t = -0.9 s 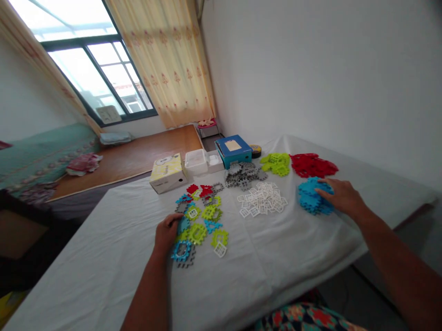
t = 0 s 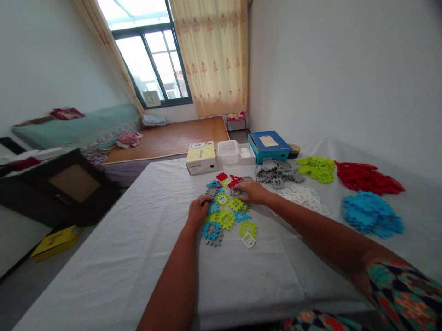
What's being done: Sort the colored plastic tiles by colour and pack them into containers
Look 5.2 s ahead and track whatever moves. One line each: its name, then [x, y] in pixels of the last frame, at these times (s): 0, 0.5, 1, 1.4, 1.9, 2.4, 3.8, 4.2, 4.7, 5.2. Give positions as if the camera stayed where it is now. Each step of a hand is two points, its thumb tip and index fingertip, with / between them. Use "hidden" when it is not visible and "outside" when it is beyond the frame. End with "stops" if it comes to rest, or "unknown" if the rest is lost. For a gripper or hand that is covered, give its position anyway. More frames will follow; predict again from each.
grey square tile: [237, 192] [288, 168] [276, 174] hidden hidden hidden hidden hidden hidden hidden
grey square frame tile: [247, 180] [247, 180] [247, 180] [247, 180] [247, 180] [249, 178] [313, 183] [275, 161] hidden hidden
red square tile: [234, 184] [234, 184] [234, 184] [234, 184] [234, 184] [234, 184] [234, 184] [234, 184] [227, 201] [325, 170]
right hand: [239, 198]/[234, 190] [291, 175]/[288, 170] [282, 181]/[280, 174] [261, 167]/[260, 162] [252, 181]/[246, 172] [247, 180]/[246, 175] [318, 179]/[316, 178] [272, 164]/[270, 160] [228, 210]/[226, 201] [322, 176]/[322, 172]

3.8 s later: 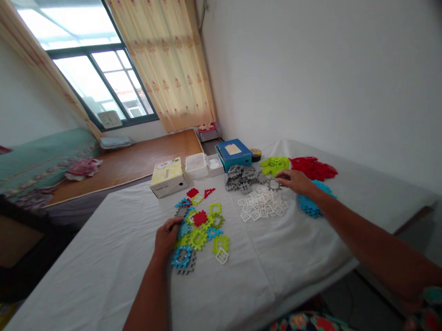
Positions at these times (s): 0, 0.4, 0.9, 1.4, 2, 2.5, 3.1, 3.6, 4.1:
grey square frame tile: [274, 184] [239, 169] hidden hidden hidden hidden hidden hidden hidden
red square tile: [200, 218] [200, 218] [187, 226] [281, 170] hidden hidden hidden hidden hidden
red triangle tile: [209, 192] [209, 192] [209, 192] [209, 192] [209, 192] [206, 196] [245, 196] [320, 159] hidden
right hand: [276, 180]/[275, 178] [237, 173]/[235, 169] [200, 229]/[198, 220] [279, 176]/[279, 172] [260, 178]/[257, 175] [203, 200]/[202, 194] [244, 191]/[239, 190] [321, 155]/[316, 155] [224, 197]/[217, 195]

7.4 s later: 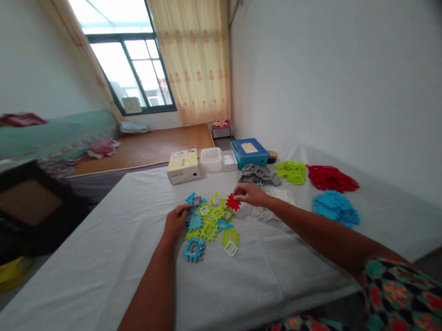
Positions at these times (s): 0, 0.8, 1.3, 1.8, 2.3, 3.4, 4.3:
blue triangle tile: [224, 225] [224, 225] [218, 220] [245, 218] [358, 199] hidden hidden
right hand: [235, 196]/[235, 194] [282, 183]/[277, 179] [220, 228]/[220, 220] [251, 220]/[247, 215] [352, 199]/[352, 196] unknown

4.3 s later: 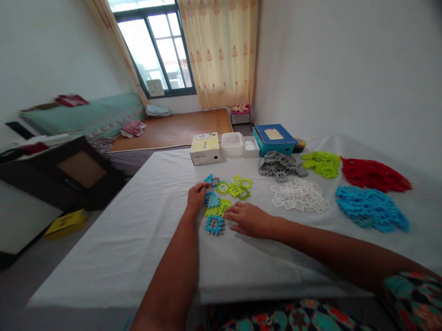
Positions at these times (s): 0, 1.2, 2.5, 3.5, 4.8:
blue square frame tile: [215, 223] [374, 198] hidden hidden hidden
blue square frame tile: hidden hidden [211, 205] [211, 205] [255, 191]
right hand: [231, 231]/[225, 221] [360, 196]/[356, 185] [220, 206]/[218, 207] unknown

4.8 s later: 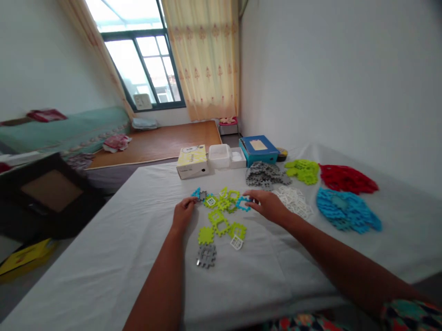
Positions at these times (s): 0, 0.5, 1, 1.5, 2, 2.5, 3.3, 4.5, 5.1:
blue square frame tile: [243, 203] [352, 196] hidden hidden hidden hidden hidden hidden hidden
blue square frame tile: hidden hidden hidden hidden [208, 201] [211, 198] [234, 195] hidden hidden
lime green tile: hidden hidden hidden hidden hidden hidden [229, 205] [229, 205] [257, 182]
right hand: [246, 203]/[243, 196] [351, 190]/[348, 190] [335, 199]/[337, 191] [236, 222]/[232, 217] [209, 199]/[213, 199] [213, 204]/[210, 194] [235, 202]/[235, 191] [237, 213]/[234, 205] [258, 188]/[256, 179]

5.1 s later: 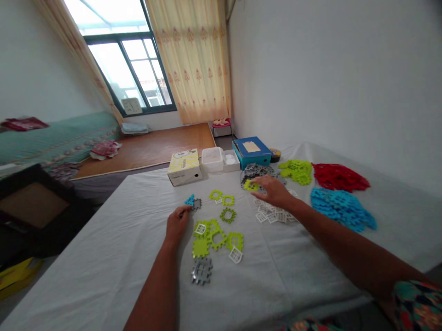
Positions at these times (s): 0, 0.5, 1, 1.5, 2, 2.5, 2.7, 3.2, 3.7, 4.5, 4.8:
lime green tile: [251, 186] [286, 166] hidden hidden hidden hidden hidden hidden hidden hidden hidden
lime green square frame tile: [228, 215] [228, 215] [229, 215] [246, 193] [291, 163] hidden hidden hidden hidden hidden hidden
lime green square frame tile: [234, 242] [234, 242] [234, 242] [234, 242] [234, 242] [237, 235] [240, 229] [241, 229] [264, 193] hidden hidden
white square window tile: [235, 255] [235, 255] [235, 255] [235, 255] [235, 255] [235, 255] [240, 237] [231, 239] stops
right hand: [253, 192]/[250, 183] [284, 169]/[284, 164] [229, 224]/[227, 212] [248, 199]/[246, 191] [288, 164]/[292, 158] [235, 248]/[230, 236] [245, 228]/[234, 223] [242, 241]/[236, 226] [264, 199]/[261, 192] [231, 208]/[228, 199] [234, 213]/[231, 206]

